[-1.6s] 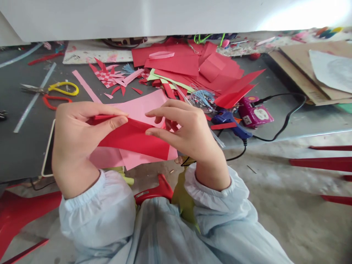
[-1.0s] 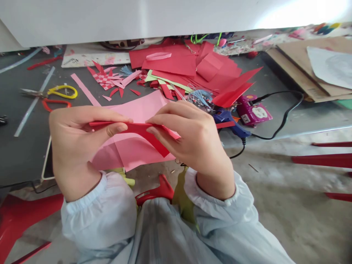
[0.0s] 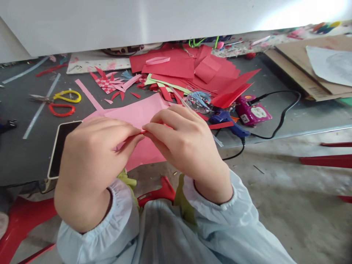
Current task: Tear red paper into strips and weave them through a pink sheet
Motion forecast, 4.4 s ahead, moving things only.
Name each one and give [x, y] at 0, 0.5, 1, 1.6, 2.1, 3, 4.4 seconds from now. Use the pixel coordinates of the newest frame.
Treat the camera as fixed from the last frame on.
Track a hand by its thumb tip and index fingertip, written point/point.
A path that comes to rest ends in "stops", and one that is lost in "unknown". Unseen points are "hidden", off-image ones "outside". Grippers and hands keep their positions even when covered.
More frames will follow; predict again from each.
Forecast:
red paper sheet: [142, 132] [144, 129] [147, 127] [158, 77] [165, 85] [156, 101] [137, 134]
left hand: [138, 133]/[139, 140] [131, 129]/[134, 136] [126, 125]/[129, 128] [110, 107]/[116, 98] [115, 108]/[122, 98] [125, 112]/[125, 112] [103, 133]/[108, 133]
right hand: [150, 129]/[148, 136] [146, 134]/[152, 133] [158, 129]/[163, 127] [199, 81]/[176, 111] [182, 102]/[181, 109] [191, 87]/[194, 90] [188, 98]/[186, 101]

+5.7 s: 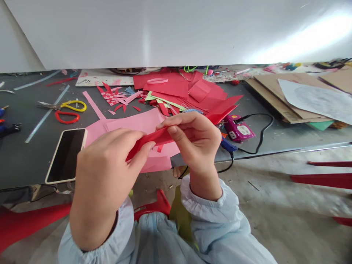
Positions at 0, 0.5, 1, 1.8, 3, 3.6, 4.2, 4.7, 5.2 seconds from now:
red paper sheet: [147, 140] [154, 142] [138, 153] [145, 147] [148, 141] [150, 149] [146, 152] [143, 146] [129, 166]
left hand: [143, 141]/[144, 143] [150, 145]/[148, 150] [137, 153]/[130, 142] [142, 151]/[137, 156] [138, 144]/[140, 148] [134, 147]/[142, 155] [127, 144]/[135, 152] [107, 142]/[109, 144] [109, 136]/[106, 136]
right hand: [168, 128]/[165, 127] [163, 142]/[159, 145] [170, 130]/[168, 135] [162, 134]/[162, 137] [161, 134]/[159, 138] [158, 139]/[155, 146] [160, 136]/[156, 142] [176, 126]/[172, 133] [161, 145]/[160, 149]

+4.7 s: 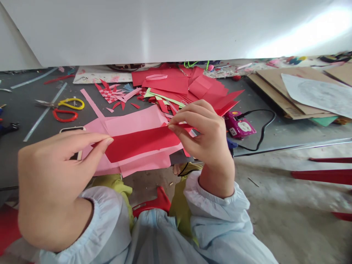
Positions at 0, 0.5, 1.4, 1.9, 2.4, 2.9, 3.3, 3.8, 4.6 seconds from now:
red paper sheet: [140, 144] [127, 164] [132, 157] [115, 151] [122, 137] [134, 115] [156, 119] [157, 141] [149, 152]
left hand: [103, 141]/[106, 142] [106, 134]/[102, 134] [122, 132]/[126, 134] [86, 126]/[83, 121] unknown
right hand: [174, 124]/[170, 130] [159, 143]/[158, 147] [148, 141]/[148, 145] [154, 142]/[153, 145] [167, 130]/[168, 134] [164, 115]/[153, 111] [192, 95]/[173, 94] [159, 124]/[160, 114] [150, 128]/[153, 123]

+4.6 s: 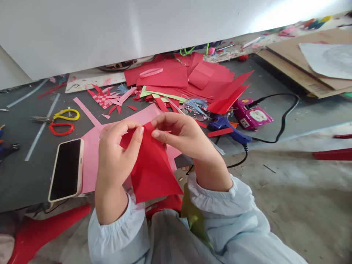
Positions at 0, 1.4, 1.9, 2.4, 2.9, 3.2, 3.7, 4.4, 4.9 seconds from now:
red paper sheet: [150, 166] [157, 167] [156, 166] [156, 166] [155, 164] [155, 164] [154, 163] [155, 163] [151, 159]
left hand: [141, 129]/[144, 134] [147, 129]/[147, 131] [145, 128]/[146, 128] [144, 127]/[143, 129] [142, 126]/[142, 127] [141, 126]/[142, 127] [139, 125]/[140, 127] [136, 123]/[137, 124] [134, 123]/[134, 124]
right hand: [147, 140]/[150, 131] [155, 139]/[157, 130] [156, 138]/[158, 130] [155, 140]/[156, 130] [153, 140]/[155, 131] [155, 140]/[157, 132] [151, 140]/[153, 132] [152, 139]/[155, 130] [151, 138]/[151, 134]

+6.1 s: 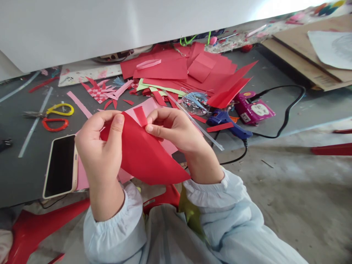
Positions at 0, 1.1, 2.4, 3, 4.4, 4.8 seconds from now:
red paper sheet: [143, 152] [152, 141] [142, 146] [143, 145] stops
left hand: [121, 115]/[124, 116] [132, 112]/[143, 120] [143, 124]/[141, 123] [143, 121]/[141, 122] [139, 119]/[136, 119] [136, 118]/[133, 122]
right hand: [141, 135]/[145, 130] [152, 103]/[157, 110] [139, 121]/[145, 122] [140, 121]/[146, 123] [140, 126]/[147, 123] [140, 129]/[145, 126]

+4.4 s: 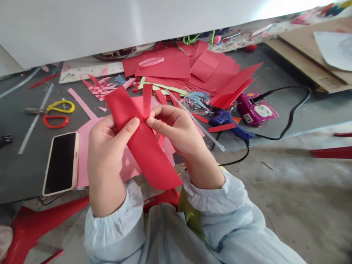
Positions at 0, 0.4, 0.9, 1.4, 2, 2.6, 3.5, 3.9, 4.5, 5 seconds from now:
red paper sheet: [143, 141] [142, 141] [142, 139] [139, 137] [136, 120] [134, 124] [134, 125] [134, 123] [132, 125] [132, 121]
left hand: [141, 117]/[138, 117] [138, 116]/[135, 120] [137, 116]/[132, 120] [134, 113]/[129, 119] [143, 118]/[139, 123] [137, 117]/[132, 121] [136, 113]/[129, 121] [137, 111]/[129, 122] [135, 113]/[126, 124] [130, 112]/[124, 125]
right hand: [142, 124]/[149, 122] [142, 128]/[147, 124] [143, 123]/[149, 125] [141, 132]/[146, 129] [145, 121]/[150, 119] [142, 121]/[147, 119] [142, 121]/[146, 120] [145, 118]/[148, 121] [141, 125]/[148, 124] [144, 121]/[148, 123]

